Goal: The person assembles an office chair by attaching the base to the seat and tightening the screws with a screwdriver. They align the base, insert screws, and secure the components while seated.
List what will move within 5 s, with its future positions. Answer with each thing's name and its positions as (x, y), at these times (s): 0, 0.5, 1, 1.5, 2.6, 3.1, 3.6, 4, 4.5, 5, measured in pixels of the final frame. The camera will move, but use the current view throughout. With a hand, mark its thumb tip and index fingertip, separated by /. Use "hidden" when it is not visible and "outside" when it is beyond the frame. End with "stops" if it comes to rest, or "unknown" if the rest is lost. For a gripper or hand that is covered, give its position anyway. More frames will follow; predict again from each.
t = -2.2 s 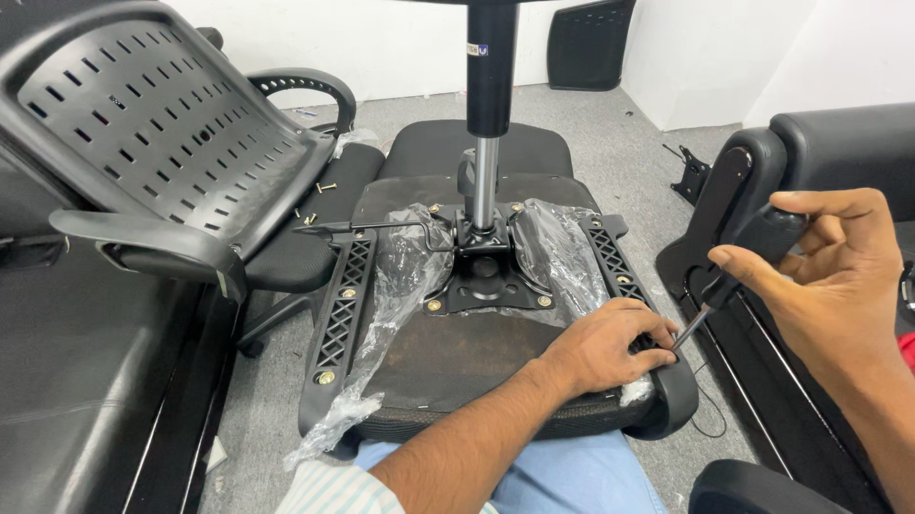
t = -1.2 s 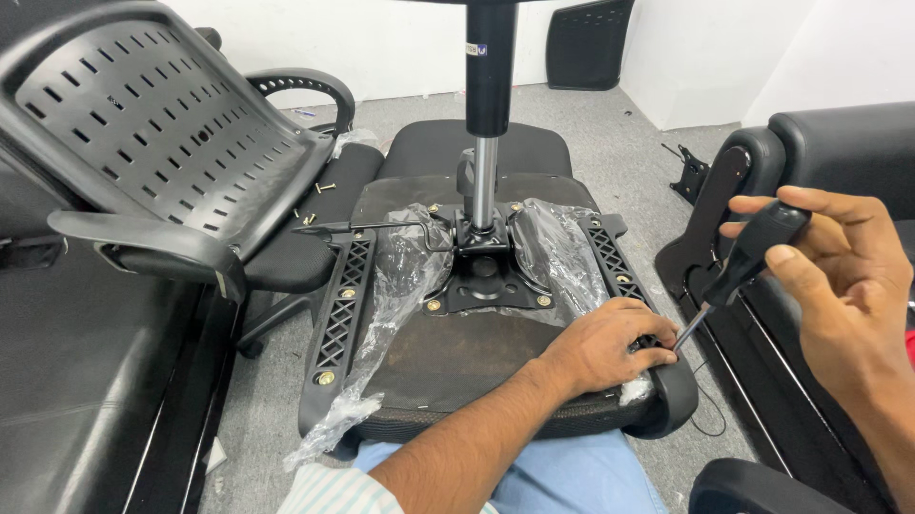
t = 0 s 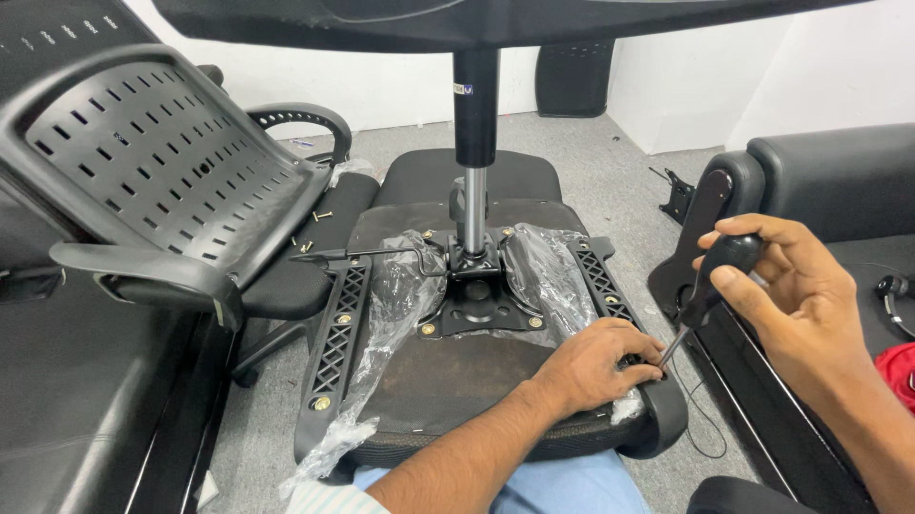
right hand: (716, 281)/(726, 233) (707, 287)/(718, 220) (712, 286)/(733, 226) (713, 286)/(736, 226) (724, 276)/(752, 231) (722, 272)/(755, 228) (717, 280)/(757, 234) (721, 291)/(736, 236) (727, 282)/(730, 233) (714, 284)/(747, 234)

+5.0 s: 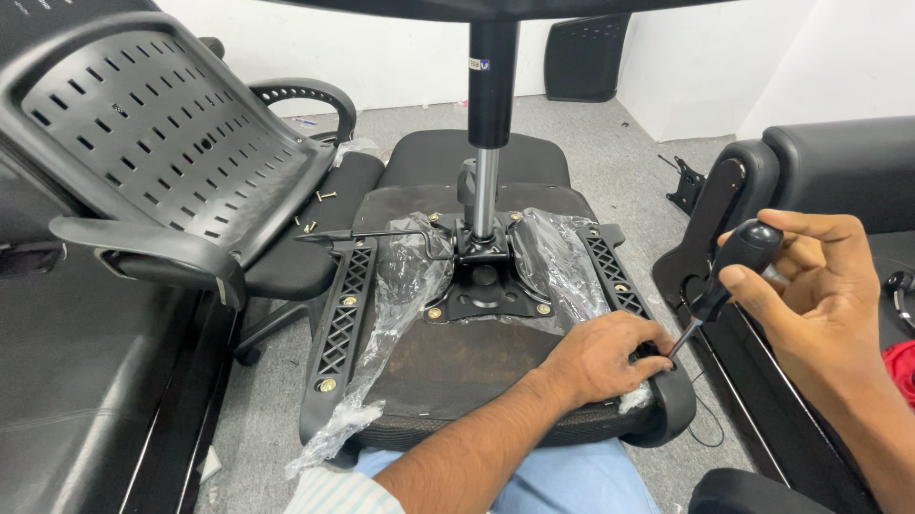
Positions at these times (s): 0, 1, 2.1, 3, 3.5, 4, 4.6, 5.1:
right hand: (729, 273)/(766, 221) (720, 271)/(785, 217) (742, 261)/(767, 225) (749, 267)/(785, 224) (745, 269)/(763, 227) (745, 269)/(752, 219) (719, 262)/(759, 214) (713, 259)/(747, 214)

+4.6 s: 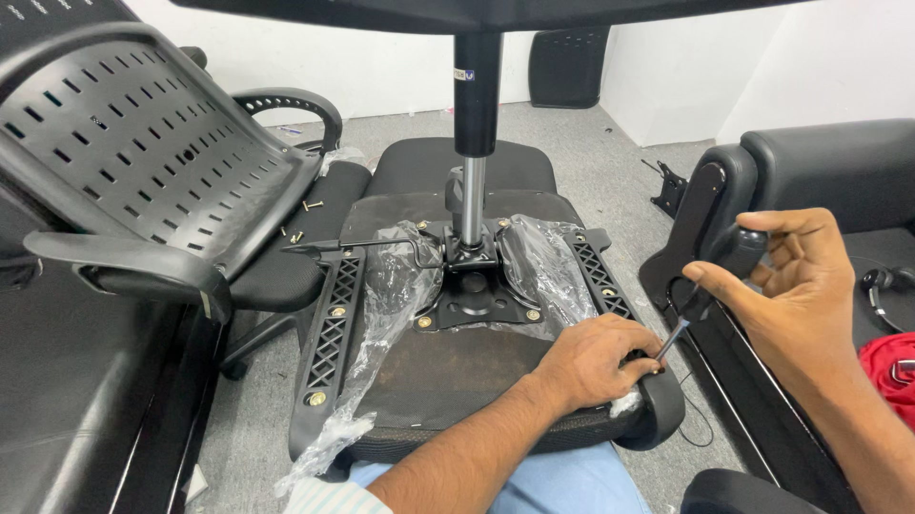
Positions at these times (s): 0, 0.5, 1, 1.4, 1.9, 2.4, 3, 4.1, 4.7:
black-handled screwdriver: (708, 290) (701, 287) (693, 281) (695, 282) (699, 281) (687, 279) (694, 277) (698, 272) (690, 275)
left hand: (656, 369)/(654, 360) (662, 370)/(653, 354) (658, 371)/(654, 362) (657, 371)/(651, 363) (657, 371)/(652, 360) (653, 370)/(653, 364) (661, 368)/(652, 361) (674, 362)/(656, 355) (670, 349)/(656, 350)
right hand: (702, 265)/(739, 218) (696, 262)/(727, 219) (691, 270)/(713, 218) (716, 269)/(719, 219) (712, 264)/(726, 215) (702, 267)/(709, 214) (695, 261)/(718, 214) (703, 252)/(722, 204) (707, 258)/(709, 206)

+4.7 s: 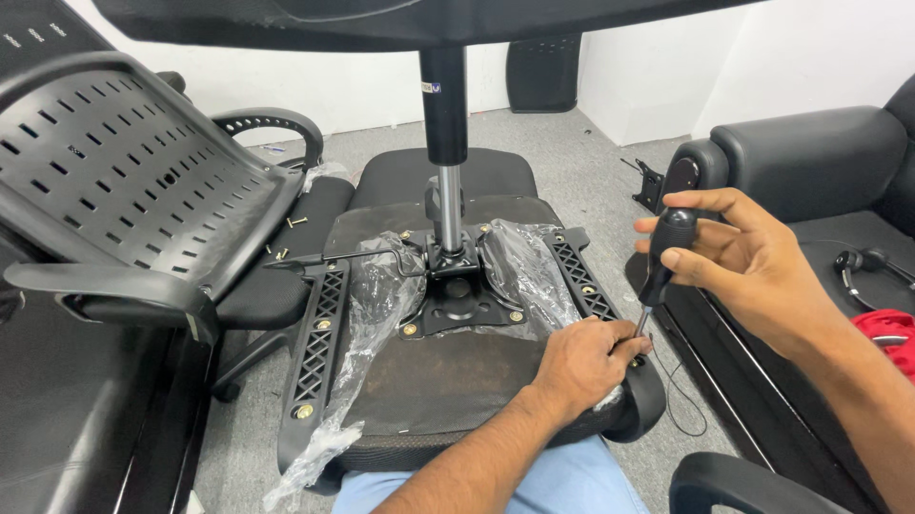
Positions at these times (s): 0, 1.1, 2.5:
black-handled screwdriver: (659, 271) (672, 283) (641, 301)
left hand: (648, 344)/(636, 346) (553, 312)/(572, 304) (342, 304)/(324, 321)
right hand: (674, 254)/(672, 204) (656, 256)/(663, 205) (610, 302)/(615, 321)

